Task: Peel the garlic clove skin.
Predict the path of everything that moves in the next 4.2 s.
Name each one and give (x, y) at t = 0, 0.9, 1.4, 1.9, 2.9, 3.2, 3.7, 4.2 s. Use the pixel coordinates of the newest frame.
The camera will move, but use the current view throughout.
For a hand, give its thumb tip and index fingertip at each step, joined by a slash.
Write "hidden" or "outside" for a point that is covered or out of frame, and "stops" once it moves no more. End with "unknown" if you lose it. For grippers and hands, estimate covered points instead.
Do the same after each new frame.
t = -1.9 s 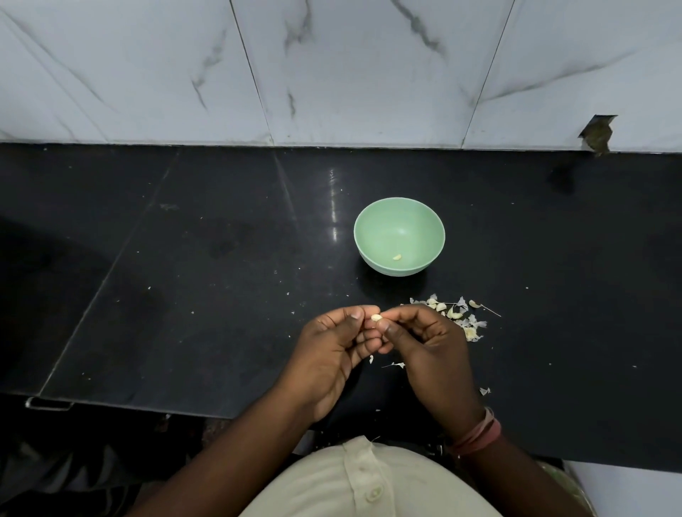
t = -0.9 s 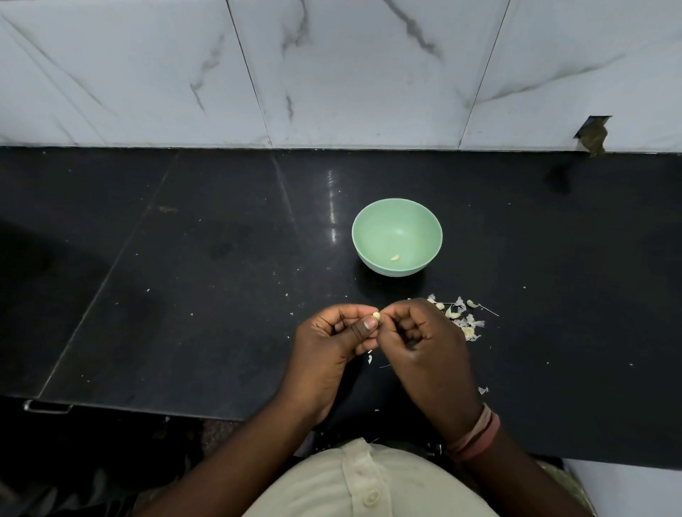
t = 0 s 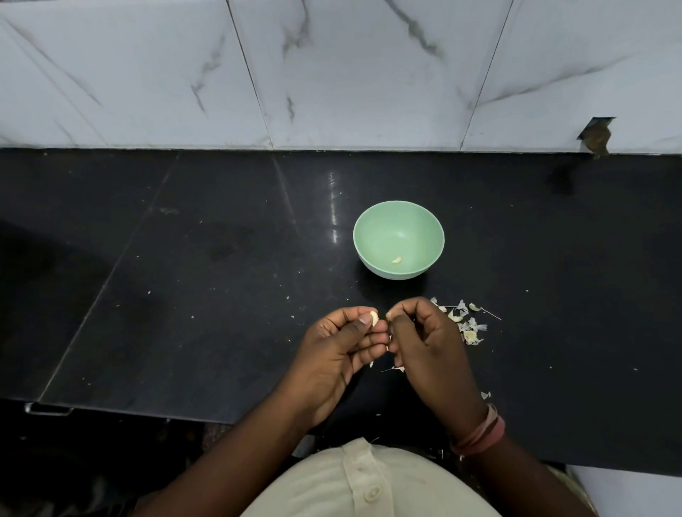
small garlic clove: (374, 318) (371, 311) (365, 299) (367, 298) (381, 326) stops
left hand: (370, 318)/(377, 314) (367, 311)/(378, 309) (357, 299)/(372, 294) (361, 297)/(369, 296) (377, 318)/(387, 331) (377, 319)/(383, 333) (368, 328)/(369, 326) (378, 328)/(384, 327)
right hand: (393, 316)/(389, 321) (375, 317)/(378, 322) (392, 306)/(390, 317) (387, 313)/(376, 306) (390, 327)/(380, 325) (387, 335)/(379, 322) (391, 329)/(386, 320) (395, 328)/(386, 323)

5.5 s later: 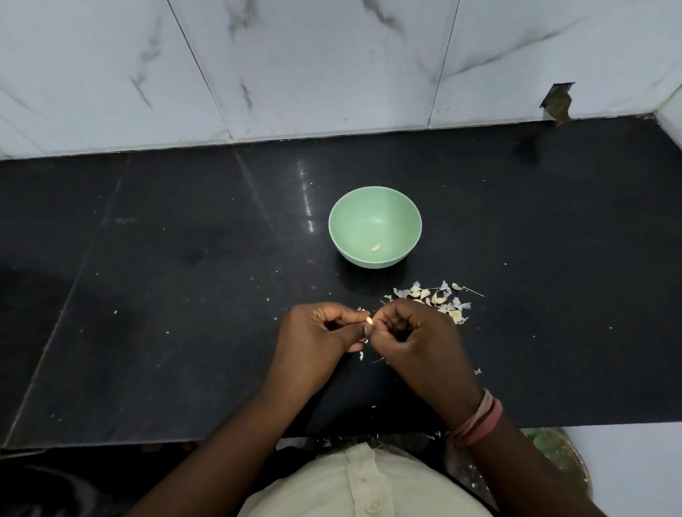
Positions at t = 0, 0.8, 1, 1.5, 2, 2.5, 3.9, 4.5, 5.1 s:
small garlic clove: (370, 321) (365, 288) (366, 284) (369, 289) (371, 301) (373, 317) (369, 328) (367, 322) (382, 244)
left hand: (368, 326)/(369, 318) (367, 292)/(367, 278) (367, 289)/(370, 278) (371, 292)/(372, 286) (373, 304)/(376, 299) (371, 319)/(379, 315) (368, 329)/(370, 326) (361, 328)/(357, 319) (342, 281)/(352, 259)
right hand: (376, 329)/(382, 335) (371, 290)/(369, 298) (374, 287)/(372, 295) (373, 291)/(375, 296) (375, 303)/(379, 312) (378, 325)/(383, 329) (370, 338)/(380, 318) (367, 336)/(374, 311) (384, 246)/(382, 242)

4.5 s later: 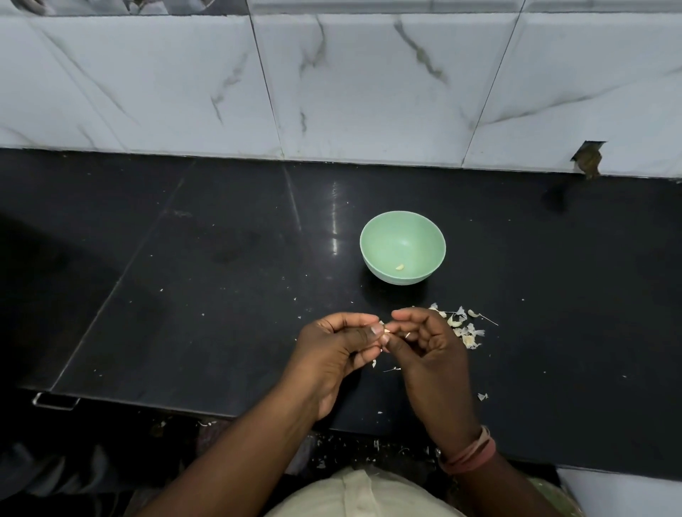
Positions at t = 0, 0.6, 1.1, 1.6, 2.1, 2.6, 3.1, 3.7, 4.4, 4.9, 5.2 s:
small garlic clove: (385, 329) (406, 264) (383, 256) stops
left hand: (380, 329)/(377, 322) (367, 289)/(378, 270) (377, 320)/(390, 311) (417, 328)/(429, 321) (417, 327)/(429, 322) (428, 326)/(434, 322) (403, 332)/(409, 330) (400, 333)/(410, 338) (400, 331)/(402, 334) (397, 341)/(401, 344) (398, 330)/(404, 326)
right hand: (384, 338)/(393, 317) (409, 263)/(407, 259) (456, 327)/(450, 307) (449, 335)/(449, 334) (461, 335)/(454, 337) (452, 325)/(448, 325) (414, 336)/(411, 330) (410, 340)/(408, 334) (410, 335)/(403, 328) (417, 329)/(413, 324) (411, 333)/(401, 327)

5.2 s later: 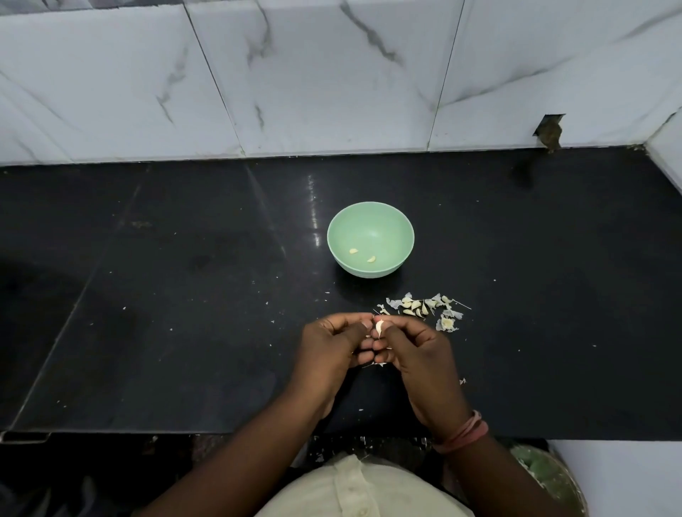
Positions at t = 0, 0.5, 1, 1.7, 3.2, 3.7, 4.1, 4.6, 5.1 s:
small garlic clove: (378, 326) (377, 324) (380, 334) (373, 324) (366, 323) (366, 337) (367, 337) (368, 337) (371, 325)
left hand: (370, 326)/(376, 322) (374, 325)/(377, 323) (373, 333)/(381, 332) (364, 325)/(367, 319) (361, 325)/(364, 320) (357, 337)/(366, 344) (360, 349)/(369, 346) (363, 347)/(369, 349) (366, 326)/(372, 324)
right hand: (384, 327)/(374, 323) (383, 328)/(375, 326) (386, 338)/(383, 341) (378, 328)/(374, 333) (368, 329)/(367, 326) (370, 337)/(366, 337) (371, 338)/(368, 335) (374, 338)/(370, 336) (379, 326)/(369, 330)

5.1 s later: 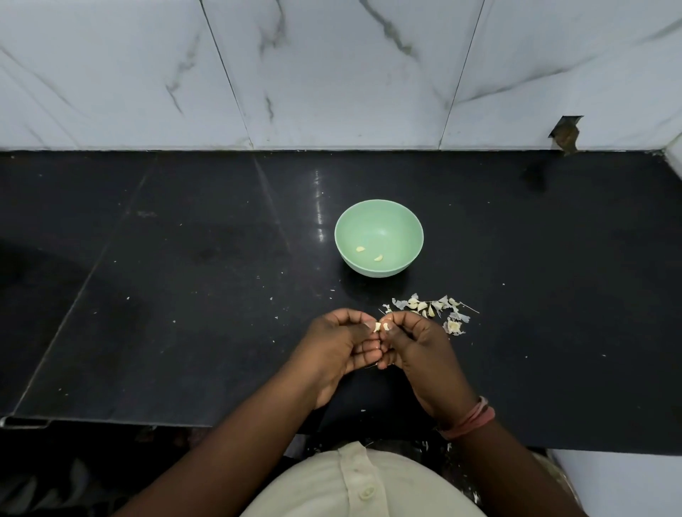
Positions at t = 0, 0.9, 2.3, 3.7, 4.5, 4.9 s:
right hand: (385, 327)/(375, 331) (387, 325)/(378, 313) (384, 331)/(386, 330) (375, 333)/(371, 329) (375, 327)/(368, 322) (370, 328)/(369, 321)

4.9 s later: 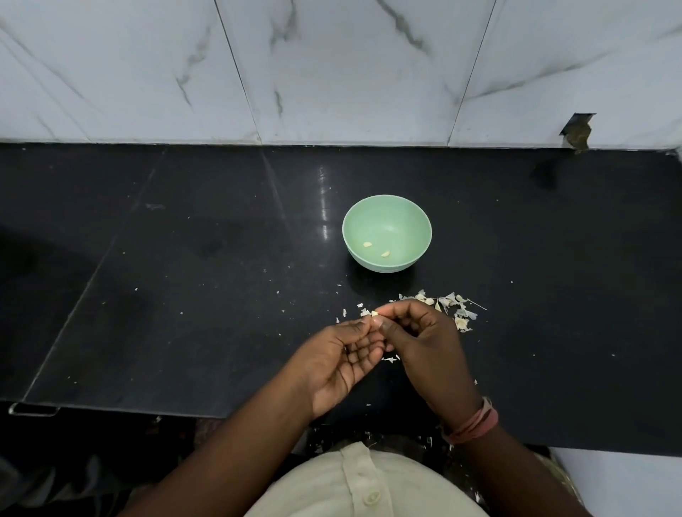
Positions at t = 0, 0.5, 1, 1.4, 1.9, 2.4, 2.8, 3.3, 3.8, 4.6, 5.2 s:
small garlic clove: (374, 314) (380, 318) (374, 313) (380, 312) (375, 316) (371, 317) (373, 318) (371, 312) (372, 317) (376, 329) (373, 328)
left hand: (373, 326)/(380, 326) (375, 318)/(380, 316) (371, 319)/(369, 311) (377, 319)/(377, 312) (370, 322)/(373, 316) (367, 320)/(375, 310) (370, 323)/(377, 310) (367, 314)/(370, 308) (368, 323)/(368, 313) (370, 333)/(380, 321) (368, 334)/(369, 314)
right hand: (378, 322)/(377, 315) (386, 320)/(382, 319) (383, 319)/(377, 318) (382, 318)/(386, 326) (376, 319)/(379, 330) (380, 316)/(376, 327) (391, 312)/(385, 326) (403, 325)/(391, 324) (379, 327)/(379, 326) (381, 338)/(383, 341) (389, 321)/(393, 321)

